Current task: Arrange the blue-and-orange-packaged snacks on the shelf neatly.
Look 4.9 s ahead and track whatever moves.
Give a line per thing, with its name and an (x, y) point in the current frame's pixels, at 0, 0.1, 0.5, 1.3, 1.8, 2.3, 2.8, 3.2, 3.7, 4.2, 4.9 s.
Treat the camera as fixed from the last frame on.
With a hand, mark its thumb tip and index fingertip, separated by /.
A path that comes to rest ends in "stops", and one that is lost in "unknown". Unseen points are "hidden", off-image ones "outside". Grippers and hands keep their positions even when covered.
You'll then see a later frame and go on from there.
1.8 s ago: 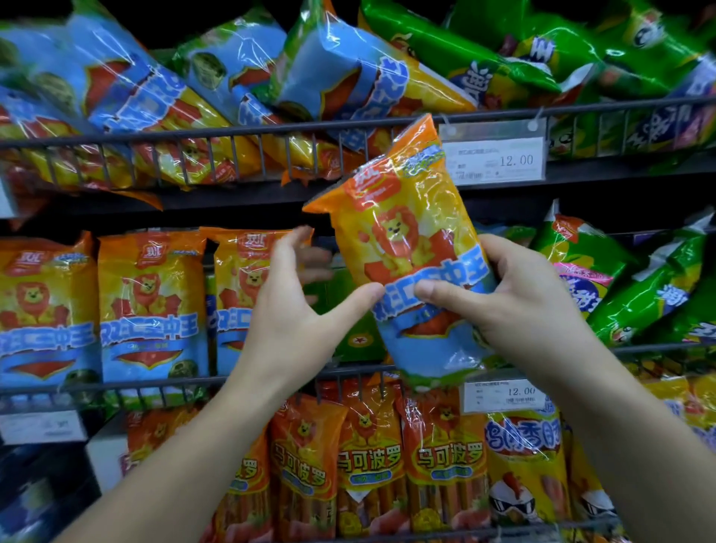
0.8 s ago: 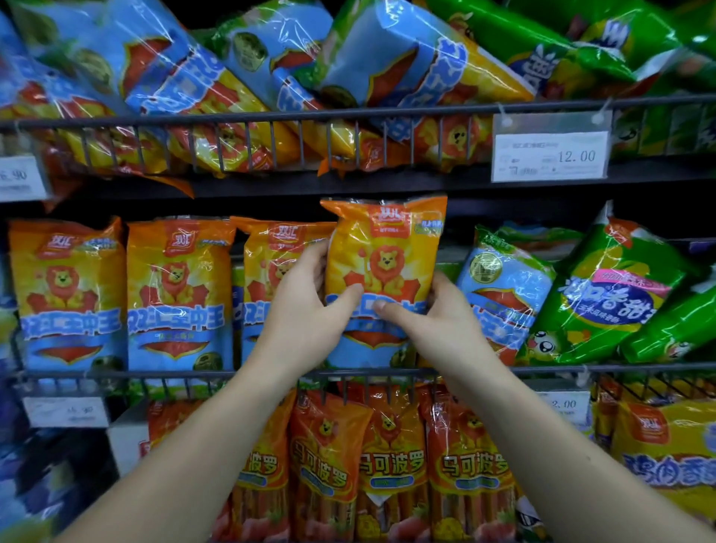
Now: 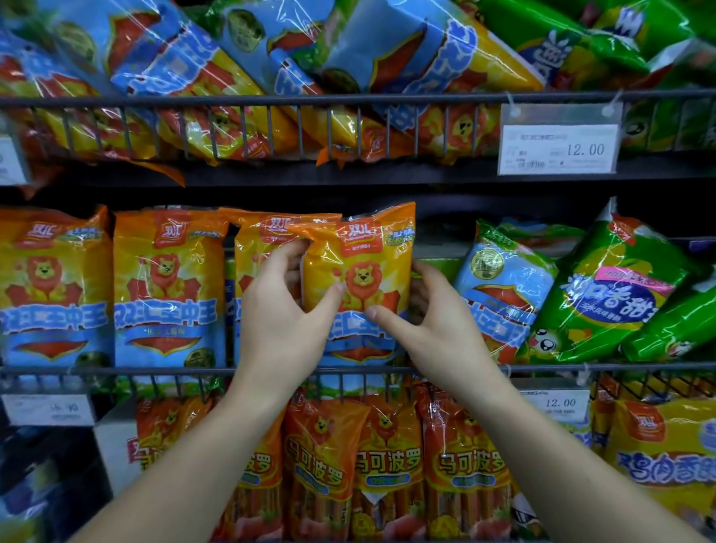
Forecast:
blue-and-orange sausage pack: (356, 297) (350, 296) (356, 296) (382, 299) stops
blue-and-orange sausage pack: (500, 297) (500, 297) (479, 309) (479, 309) (524, 295) (613, 268) (617, 296) (617, 297) (576, 251) (495, 270) (454, 288)
left hand: (343, 278)/(306, 234) (336, 275)/(294, 233) (337, 278)/(300, 237) (331, 296)/(308, 269) (392, 320)/(382, 292) (546, 351)/(505, 322) (582, 309)/(521, 274) (599, 272)/(558, 235) (581, 226)/(555, 177) (496, 248)/(488, 211) (448, 269)/(421, 254)
right hand: (364, 307)/(389, 261) (373, 311)/(402, 253) (491, 280)/(516, 225) (466, 299)/(495, 227) (511, 278)/(579, 228) (674, 249)/(690, 241) (679, 294)/outside (658, 343)/(641, 286) (573, 282)/(573, 242) (500, 291)/(501, 265) (469, 311)/(477, 277)

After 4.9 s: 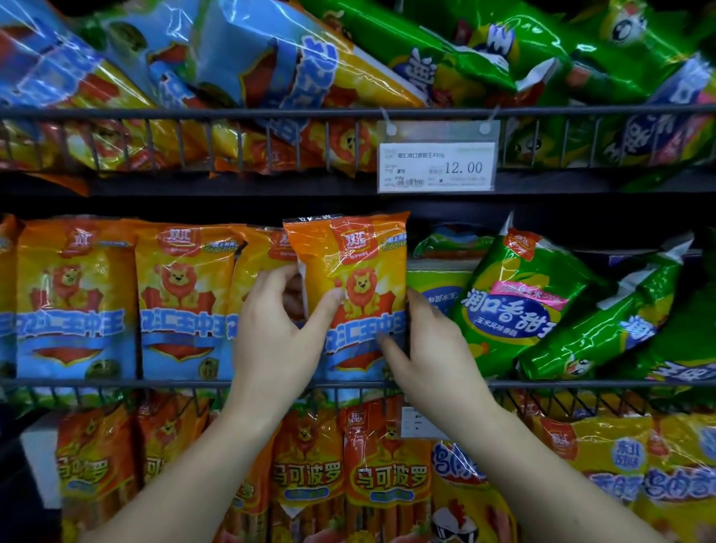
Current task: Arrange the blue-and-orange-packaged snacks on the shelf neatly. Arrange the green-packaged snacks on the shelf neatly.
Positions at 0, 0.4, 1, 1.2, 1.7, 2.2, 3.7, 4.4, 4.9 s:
green corn sausage pack: (517, 302) (517, 302) (500, 307) (504, 307) (491, 302) (469, 301) (438, 305) stops
green corn sausage pack: (610, 319) (610, 319) (610, 319) (610, 319) (610, 319) (610, 319) (610, 319) (619, 311) (598, 300)
green corn sausage pack: (685, 336) (685, 336) (685, 336) (685, 336) (685, 336) (685, 336) (685, 336) outside (701, 306)
left hand: (338, 285)/(316, 269) (336, 302)/(300, 280) (435, 343)/(422, 316) (466, 344)/(448, 304) (493, 330)/(459, 277) (483, 328)/(432, 277) (593, 359)/(542, 301) (618, 333)/(568, 287) (585, 321)/(556, 291)
right hand: (376, 326)/(390, 291) (428, 321)/(443, 278) (515, 297)/(558, 227) (508, 290)/(545, 217) (496, 296)/(510, 209) (471, 289)/(466, 205) (674, 343)/(676, 318) (673, 354)/outside (659, 338)/(693, 280)

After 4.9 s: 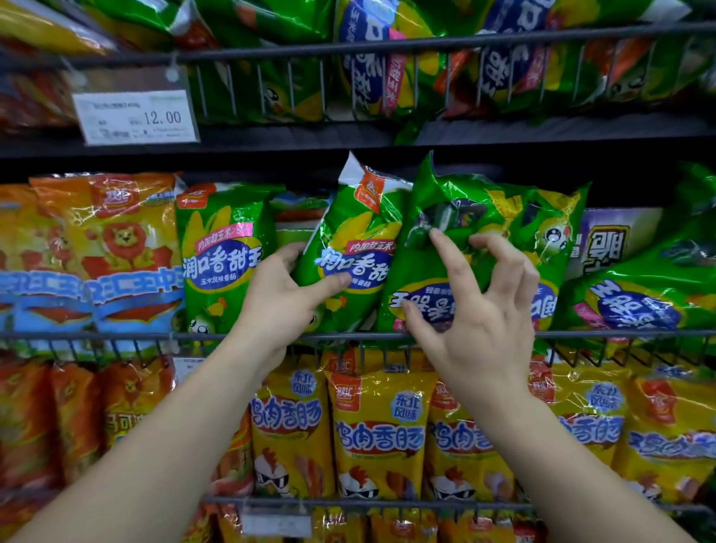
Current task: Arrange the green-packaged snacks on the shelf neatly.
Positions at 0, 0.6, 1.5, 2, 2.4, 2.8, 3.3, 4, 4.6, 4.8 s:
green corn sausage pack: (352, 255) (324, 235) (322, 254) (320, 253) stops
green corn sausage pack: (445, 260) (431, 251) (427, 257) (430, 262) (426, 258) (446, 217) (454, 205) (379, 266) (317, 282) (295, 286)
left hand: (350, 278)/(330, 248) (314, 244)/(300, 227) (335, 287)/(290, 211) (353, 304)/(327, 223) (345, 304)/(322, 226) (323, 294)/(308, 234) (358, 327)/(347, 245) (319, 320)/(325, 276) (240, 281)/(238, 239) (243, 278)/(241, 227)
right hand: (410, 293)/(441, 234) (401, 285)/(430, 222) (405, 296)/(449, 227) (425, 274)/(498, 193) (412, 265)/(504, 159) (425, 222)/(470, 171) (431, 204)/(492, 156) (369, 251)/(441, 227) (386, 290)/(568, 232) (346, 288)/(470, 182)

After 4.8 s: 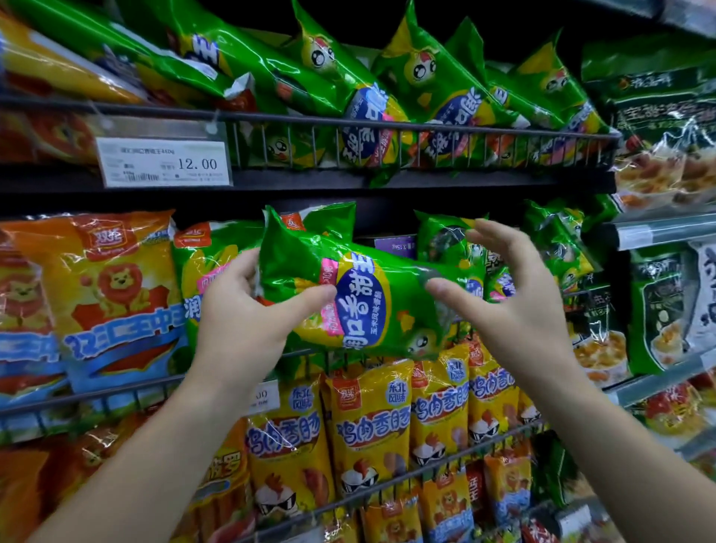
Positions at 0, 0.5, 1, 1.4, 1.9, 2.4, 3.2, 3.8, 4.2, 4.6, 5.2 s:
green corn sausage pack: (358, 297) (396, 306) (429, 248) (411, 224) (390, 270) (385, 275) stops
green corn sausage pack: (453, 249) (453, 249) (453, 249) (453, 249) (453, 249) (453, 249) (465, 275) (464, 272) (485, 237) (504, 234) (539, 240)
left hand: (337, 293)/(313, 256) (414, 283)/(389, 237) (436, 251)/(383, 206) (404, 229)/(393, 189) (385, 248)/(352, 211) (390, 274)/(357, 221) (380, 287)/(369, 239) (379, 291)/(367, 242) (380, 293)/(368, 243) (390, 292)/(373, 243) (534, 313)/(486, 270)
right hand: (432, 286)/(469, 218) (410, 306)/(403, 275) (457, 244)/(445, 225) (431, 222)/(432, 205) (409, 258)/(415, 236) (399, 266)/(411, 261) (462, 275)/(480, 234) (458, 269)/(476, 229) (480, 237)/(508, 203) (501, 225)/(530, 186) (538, 234)/(565, 201)

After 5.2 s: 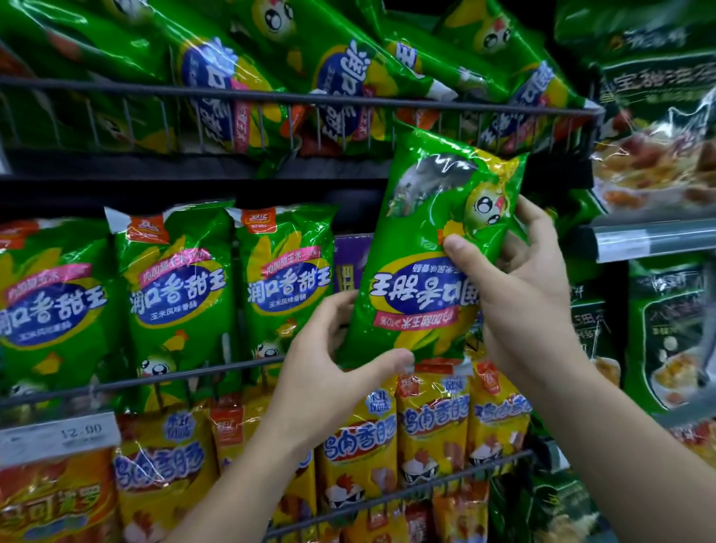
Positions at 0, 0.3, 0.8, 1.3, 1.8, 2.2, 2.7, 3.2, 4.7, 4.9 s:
green corn sausage pack: (434, 252) (433, 260) (426, 256) (428, 264) (451, 262) (445, 219) (398, 237) (385, 247) (389, 271) (393, 270)
left hand: (418, 353)/(375, 289) (411, 350)/(376, 295) (388, 291)/(346, 242) (420, 238)/(385, 182) (437, 204)/(372, 148) (432, 221)/(407, 185) (397, 229)/(363, 196) (365, 220)/(339, 188) (383, 289)/(369, 241) (399, 290)/(384, 246)
right hand: (446, 243)/(496, 198) (447, 249)/(493, 209) (494, 261)/(529, 223) (450, 275)/(453, 205) (433, 248)/(430, 215) (437, 202)/(440, 177) (400, 218)/(405, 197) (378, 215)/(387, 208) (400, 282)/(426, 219) (465, 260)/(481, 219)

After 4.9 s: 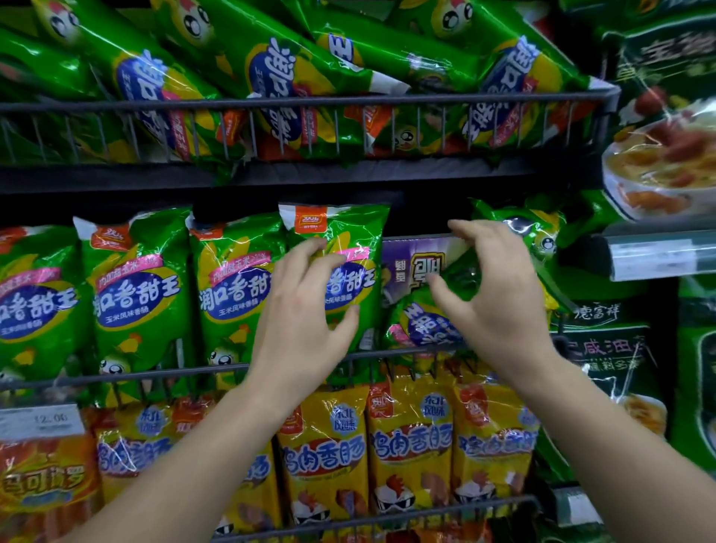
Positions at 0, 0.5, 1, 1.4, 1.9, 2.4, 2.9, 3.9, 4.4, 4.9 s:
green corn sausage pack: (442, 313) (464, 298) (465, 295) (458, 288) (500, 243) (512, 231) (456, 246) (448, 242) (430, 274) (428, 281)
left hand: (356, 304)/(341, 255) (425, 325)/(416, 275) (449, 327)/(419, 262) (443, 324)/(413, 262) (438, 301)/(403, 242) (484, 277)/(446, 247) (440, 232)/(394, 203) (433, 218)/(411, 176) (422, 242)/(397, 208) (424, 252)/(398, 215)
right hand: (434, 273)/(455, 226) (473, 293)/(531, 237) (461, 295)/(500, 244) (459, 277)/(493, 233) (525, 216)/(574, 186) (586, 203)/(606, 198) (519, 274)/(545, 237) (449, 265)/(478, 219) (428, 291)/(447, 260) (433, 302)/(461, 259)

